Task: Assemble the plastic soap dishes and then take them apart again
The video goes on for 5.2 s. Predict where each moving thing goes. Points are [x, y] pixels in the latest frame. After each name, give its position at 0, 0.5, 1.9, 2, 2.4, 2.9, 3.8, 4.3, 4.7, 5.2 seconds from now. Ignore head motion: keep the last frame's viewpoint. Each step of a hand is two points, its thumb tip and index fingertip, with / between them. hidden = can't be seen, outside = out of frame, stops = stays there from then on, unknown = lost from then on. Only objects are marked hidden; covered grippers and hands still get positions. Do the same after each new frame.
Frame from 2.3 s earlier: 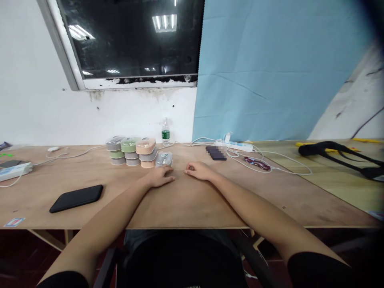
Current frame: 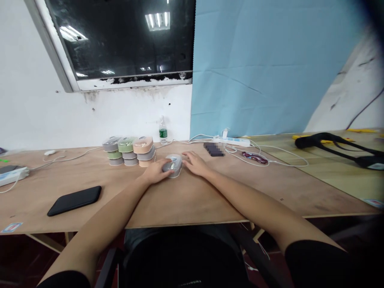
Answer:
clear soap dish lid: [173, 162] [165, 157] [189, 156] [187, 157] [180, 160] [172, 148] stops
grey soap dish base: [173, 167] [165, 161] [167, 161] [168, 161] [166, 162] [166, 162] [168, 153] [169, 155] stops
cream soap dish insert: hidden hidden hidden hidden hidden hidden [176, 168] [182, 163] [188, 158] [183, 149]
left hand: [173, 171]/[173, 161] [168, 167]/[163, 155] [170, 165]/[169, 159] [170, 165]/[168, 160] [169, 172]/[165, 165] [169, 173]/[167, 165] [168, 159]/[167, 161] [169, 160]/[168, 161] [169, 161]/[168, 163] [170, 161]/[168, 164]
right hand: [183, 161]/[180, 154] [180, 172]/[178, 157] [193, 152]/[200, 148] [191, 153]/[195, 150] [180, 166]/[184, 165] [181, 168]/[180, 160] [173, 178]/[175, 173] [179, 170]/[184, 168] [183, 164]/[188, 163] [181, 166]/[183, 162]

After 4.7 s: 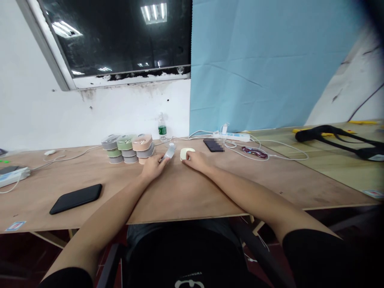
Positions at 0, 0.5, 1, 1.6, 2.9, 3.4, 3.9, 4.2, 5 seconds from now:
grey soap dish base: [170, 152] [171, 154] [175, 155] [196, 145] stops
cream soap dish insert: [187, 154] [179, 145] stops
clear soap dish lid: [142, 140] [142, 140] [142, 140] [142, 140] [145, 139] [167, 145] [171, 162] [160, 144] [164, 142]
peach soap dish base: [142, 145] [142, 145] [142, 145] [142, 145] [147, 144] [167, 151] [172, 167] stops
left hand: [168, 158]/[168, 160] [169, 158]/[168, 161] [174, 164]/[179, 163] [174, 170]/[176, 166] [150, 150]/[145, 136] [167, 159]/[166, 147] [175, 175]/[172, 157] [161, 151]/[158, 140] [174, 167]/[174, 163]
right hand: [183, 160]/[188, 159] [180, 162]/[183, 159] [175, 158]/[176, 159] [194, 152]/[191, 150] [180, 158]/[177, 152] [183, 154]/[181, 141] [180, 158]/[176, 159] [169, 158]/[167, 148] [163, 138]/[165, 137]

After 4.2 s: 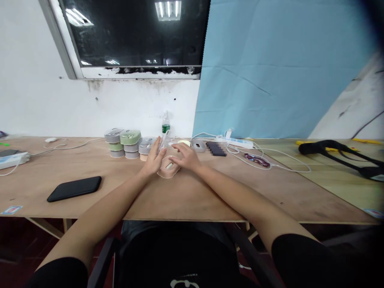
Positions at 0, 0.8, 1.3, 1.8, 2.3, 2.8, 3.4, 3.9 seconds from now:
peach soap dish base: [170, 166] [172, 166] [172, 163] [168, 154] [169, 157] [166, 157] [165, 153] [171, 155]
cream soap dish insert: hidden hidden hidden hidden [173, 159] [172, 158] [173, 155] [196, 135]
left hand: [165, 149]/[162, 138] [176, 166]/[176, 162] [176, 168]/[172, 161] unknown
right hand: [172, 157]/[171, 147] [167, 136]/[169, 136] [177, 153]/[176, 154] [176, 151]/[177, 144] [179, 148]/[178, 149] [179, 148]/[177, 148] [183, 146]/[183, 147] [197, 145]/[201, 143]

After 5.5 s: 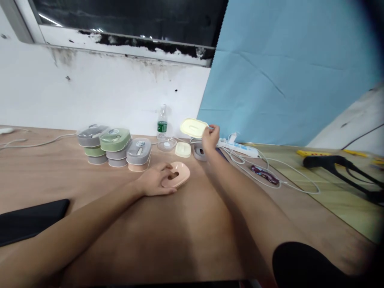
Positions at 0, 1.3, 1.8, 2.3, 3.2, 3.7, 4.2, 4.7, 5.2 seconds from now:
grey soap dish base: [200, 152] [200, 152] [200, 152] [200, 152] [198, 126] [186, 164] [190, 164] [184, 162] [184, 162]
peach soap dish base: [176, 174] [208, 136] [215, 143] [205, 147] [196, 122] [184, 154] [187, 154] [184, 151] [184, 151]
cream soap dish insert: [194, 128] [181, 145] [181, 145] [181, 145] [181, 145] [181, 145] [181, 145] [199, 147] [202, 152]
left hand: [176, 191]/[177, 175] [218, 146]/[207, 140] [211, 139]/[204, 137] [198, 148]/[194, 146] [185, 121]/[186, 124] [178, 151]/[176, 154] [184, 151]/[181, 156] [176, 147]/[173, 146] [178, 159]/[176, 158]

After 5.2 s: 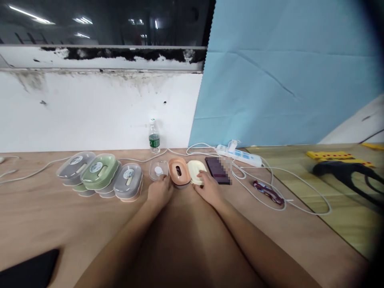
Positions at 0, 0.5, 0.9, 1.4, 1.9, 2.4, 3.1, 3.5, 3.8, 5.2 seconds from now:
clear soap dish lid: [128, 177] [128, 177] [129, 174] [129, 176] [134, 181] [161, 215] [139, 185] [151, 176] [158, 171] [157, 172]
grey soap dish base: [128, 184] [128, 184] [131, 181] [132, 181] [136, 186] [161, 222] [160, 218] [160, 216] [161, 216] [165, 206]
left hand: [171, 183]/[169, 180] [170, 207]/[174, 196] [136, 197]/[136, 186] [138, 191]/[131, 177] [139, 200]/[136, 188] [158, 237]/[162, 215] [122, 190]/[124, 182] unknown
right hand: [196, 184]/[196, 176] [193, 184]/[195, 176] [192, 185]/[194, 175] [195, 187]/[195, 174] [189, 201]/[184, 194] [173, 224]/[167, 201] [174, 227]/[168, 207] [176, 225]/[170, 212] [177, 226]/[170, 214] [180, 213]/[178, 195]

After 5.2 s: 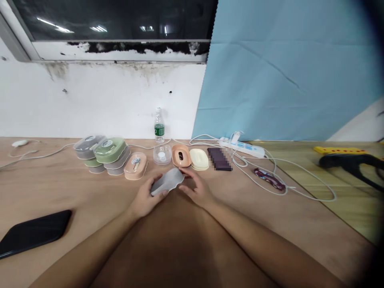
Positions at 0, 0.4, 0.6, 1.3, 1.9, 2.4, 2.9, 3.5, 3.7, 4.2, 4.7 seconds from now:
grey soap dish base: [167, 182] [160, 177] [155, 175] [159, 177] [159, 178] [160, 180] [159, 178] [160, 171] [178, 152] stops
cream soap dish insert: hidden [174, 185] [195, 164] [214, 152] [207, 147] [200, 156] [194, 157] stops
left hand: [166, 192]/[164, 175] [154, 177]/[164, 179] [148, 174]/[159, 173] [157, 182]/[162, 182] [158, 184]/[163, 185] [159, 185]/[163, 187] [159, 185]/[164, 184] [157, 181]/[170, 176] [155, 185]/[158, 178] [146, 177]/[143, 167] [145, 175]/[140, 164]
right hand: [180, 186]/[180, 171] [192, 175]/[193, 176] [210, 163]/[213, 164] [226, 157]/[230, 156] [209, 160]/[210, 156] [203, 165]/[205, 163] [196, 173]/[197, 163] [169, 194]/[163, 185] [182, 171]/[178, 165] [184, 166]/[176, 159] [186, 166]/[179, 164]

